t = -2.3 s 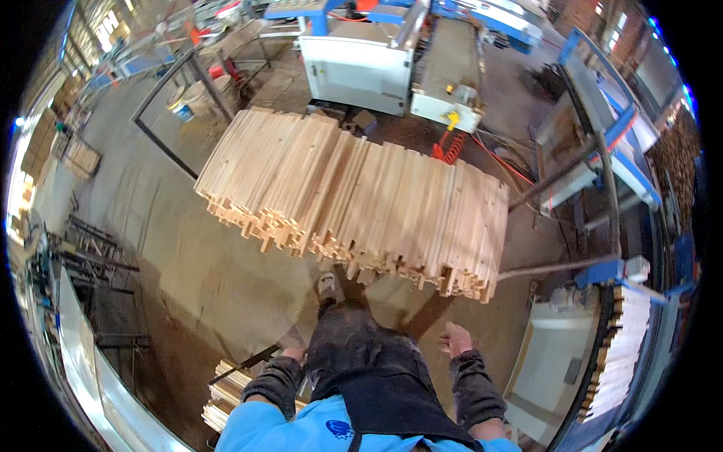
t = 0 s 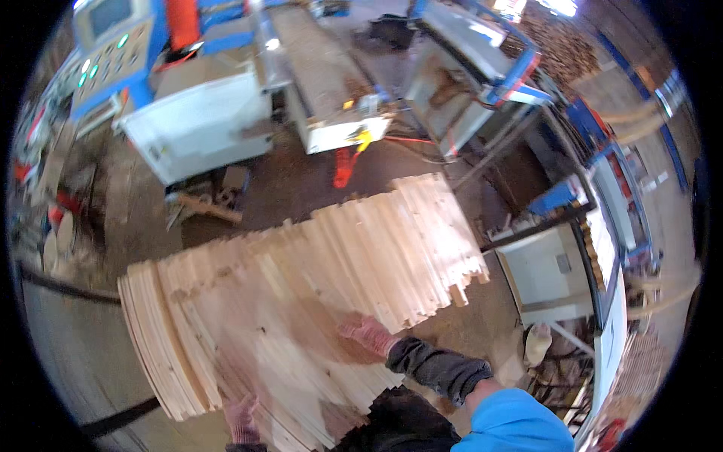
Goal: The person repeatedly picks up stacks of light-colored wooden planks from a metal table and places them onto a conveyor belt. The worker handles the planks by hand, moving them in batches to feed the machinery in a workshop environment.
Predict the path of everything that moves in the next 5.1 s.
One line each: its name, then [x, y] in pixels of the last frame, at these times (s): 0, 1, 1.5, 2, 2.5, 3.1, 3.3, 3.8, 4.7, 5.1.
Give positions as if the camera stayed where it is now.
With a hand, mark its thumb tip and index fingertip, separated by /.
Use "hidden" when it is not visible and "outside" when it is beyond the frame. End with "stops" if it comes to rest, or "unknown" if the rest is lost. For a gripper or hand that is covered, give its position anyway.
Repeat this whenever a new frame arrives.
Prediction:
batch of pale wooden planks: [288, 350] [581, 327] [601, 341] [599, 334] [599, 310] [594, 302] [595, 301] [594, 298] [617, 257] [617, 257]
left hand: [249, 402]/[219, 388] [575, 331]/[576, 299] [606, 324]/[609, 310] [601, 317]/[595, 307] [604, 294]/[598, 282] [602, 315]/[604, 306] [603, 313]/[604, 304] [602, 314]/[603, 305] [569, 195]/[572, 180] [572, 198]/[570, 187]
right hand: [337, 335]/[338, 324] [582, 367]/[577, 365] [598, 374]/[594, 376] [610, 352]/[603, 355] [612, 323]/[605, 327] [607, 308]/[612, 310] [608, 306]/[611, 307] [609, 316]/[613, 318] [606, 323]/[610, 321] [601, 327]/[606, 326]

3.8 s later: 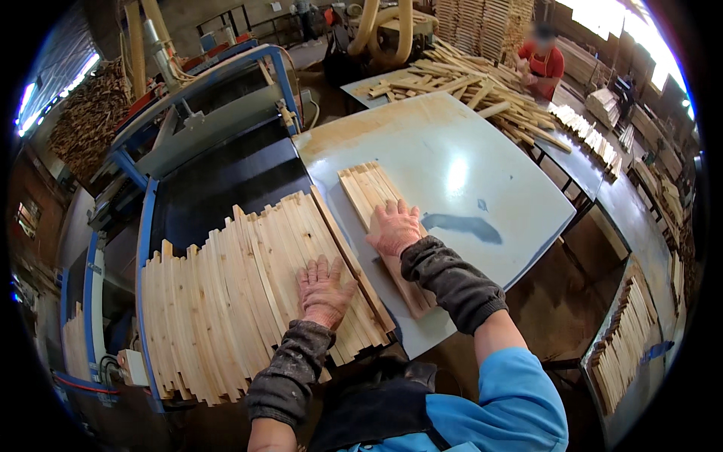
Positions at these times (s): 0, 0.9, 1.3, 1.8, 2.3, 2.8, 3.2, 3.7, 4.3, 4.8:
batch of pale wooden planks: [316, 277] [246, 181] [246, 181] [246, 181] [246, 181] [246, 181] [246, 181] [246, 181] hidden hidden
small bundle of pale planks: [386, 237] [418, 204] [416, 212] [416, 206] [426, 202] [412, 192] [416, 186] stops
left hand: [355, 284]/[337, 259] [143, 362]/[123, 354] [144, 370]/[133, 360] [309, 434]/[307, 431] [337, 451]/[334, 448] outside outside outside outside outside
right hand: [371, 237]/[381, 207] [386, 242]/[385, 221] [389, 257]/[394, 237] [390, 251]/[393, 235] [399, 250]/[400, 235] [393, 239]/[397, 232] [370, 401]/[355, 388] [380, 434]/[379, 435] outside outside/[298, 450]

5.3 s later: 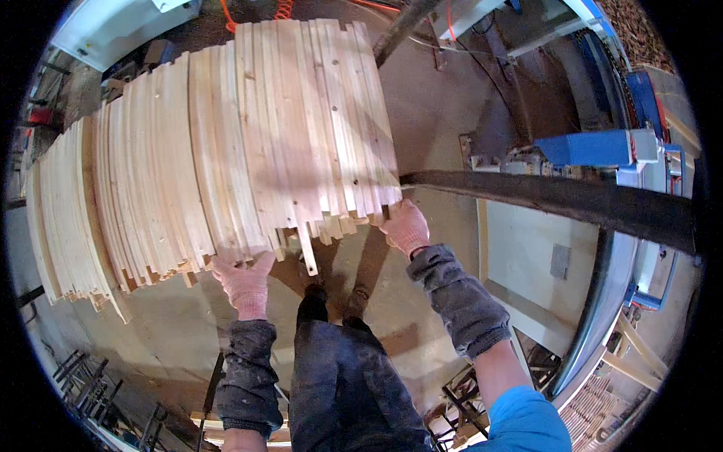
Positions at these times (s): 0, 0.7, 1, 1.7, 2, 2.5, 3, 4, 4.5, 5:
batch of knotty pale planks: [299, 136] [306, 206] [304, 209] [308, 227] [306, 232] [295, 230] [251, 178] [582, 249] [569, 272] [567, 231]
left hand: [266, 254]/[215, 257] [250, 324]/[243, 321] [227, 263]/[234, 258] [244, 286]/[246, 278] [244, 290]/[246, 287] [221, 320]/[221, 307] [222, 293]/[217, 273] [563, 245]/[560, 229] [585, 231]/[572, 232] [574, 173]/[570, 160]
right hand: [391, 228]/[386, 224] [385, 301]/[390, 288] [388, 230]/[380, 229] [384, 244]/[376, 236] [382, 245]/[375, 237] [367, 252]/[362, 240] [372, 243]/[367, 202] [577, 331]/[573, 316] [570, 326]/[562, 329] [582, 281]/[576, 283]

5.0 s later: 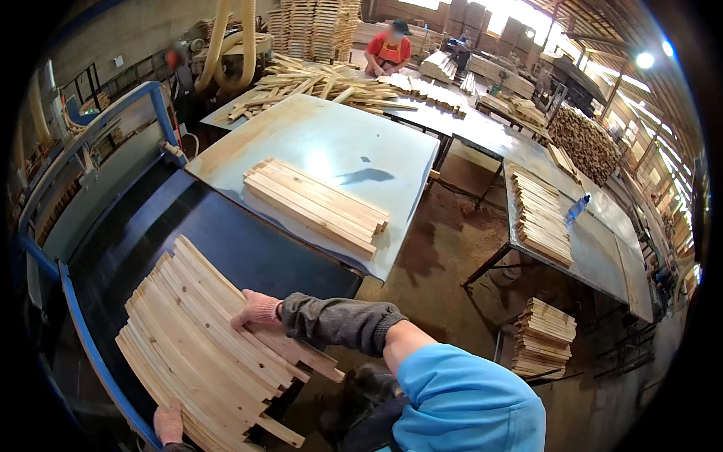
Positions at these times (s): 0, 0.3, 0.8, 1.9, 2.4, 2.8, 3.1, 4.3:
small bundle of pale planks: [316, 206] [316, 206] [316, 206] [216, 299] [270, 255] hidden hidden hidden
batch of knotty pale planks: [206, 345] [172, 362] [167, 365] [170, 354] [170, 354] hidden hidden hidden
left hand: [174, 403]/[166, 405] [160, 418]/[136, 410] [216, 371]/[192, 356] [318, 349]/[283, 346] [393, 309]/[393, 296] [465, 233]/[459, 232] [483, 222]/[476, 223] [467, 151]/[457, 154]
right hand: [236, 324]/[241, 314] [195, 350]/[200, 321] [207, 324]/[206, 298] [224, 298]/[234, 284] [348, 337]/[340, 341] [465, 252]/[457, 255] [484, 233]/[478, 238] [477, 154]/[481, 159]

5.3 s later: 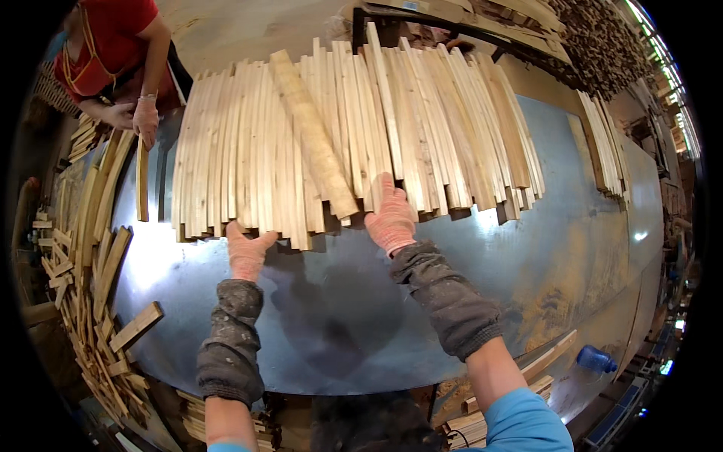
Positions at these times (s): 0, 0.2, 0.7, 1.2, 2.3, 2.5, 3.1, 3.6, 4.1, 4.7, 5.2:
batch of narrow wooden slats: [307, 147] [315, 152] [326, 310] [333, 324] [325, 309] [327, 313] [317, 317] [324, 313] stops
wide tan wooden plank: [313, 136] [316, 143] [322, 318] [327, 349] [302, 331] stops
few brownish wooden slats: hidden hidden hidden hidden [365, 337] [364, 349] [363, 366] [360, 370] [375, 386] [513, 404] [507, 399]
left hand: [272, 234]/[246, 221] [271, 244]/[248, 237] [300, 400]/[272, 385] [354, 371]/[313, 338] [369, 384]/[368, 356] [371, 382]/[371, 364] [357, 421]/[346, 401] [345, 409]/[356, 398] [358, 434]/[360, 414] [407, 435]/[407, 408] [356, 417]/[354, 402]
right hand: [374, 216]/[390, 174] [376, 228]/[389, 187] [387, 393]/[401, 366] [395, 385]/[419, 366] [396, 395]/[411, 372] [399, 401]/[413, 375] [358, 420]/[373, 391] [361, 432]/[373, 401] [349, 444]/[363, 413] [485, 407]/[481, 409] [483, 398]/[478, 402]

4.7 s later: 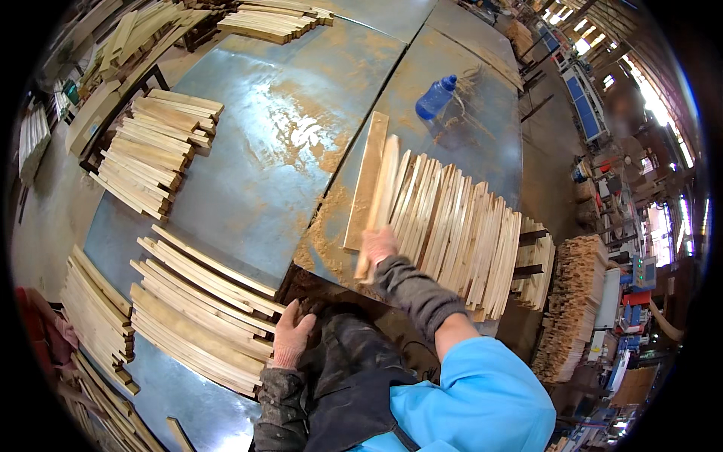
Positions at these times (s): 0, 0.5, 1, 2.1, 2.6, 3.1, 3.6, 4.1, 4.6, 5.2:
batch of narrow wooden slats: [203, 311] [203, 311] [203, 311] [211, 310] [240, 322] [252, 345] outside outside outside outside
wide tan wooden plank: [194, 328] [194, 328] [194, 328] [194, 328] [226, 334] [246, 365] outside outside outside outside
few brownish wooden slats: [378, 207] [370, 211] [390, 220] [364, 216] [364, 216] hidden hidden hidden hidden hidden
left hand: [316, 318]/[299, 303] [295, 347]/[289, 340] [359, 296]/[352, 288] [212, 362]/[199, 370] [245, 367]/[228, 364] [267, 395]/[242, 388] outside outside outside outside
right hand: [368, 235]/[376, 239] [357, 233]/[369, 239] [385, 240]/[398, 246] [235, 259]/[231, 233] [269, 296]/[270, 268] [272, 306]/[259, 287] [276, 451]/[250, 446] outside outside outside

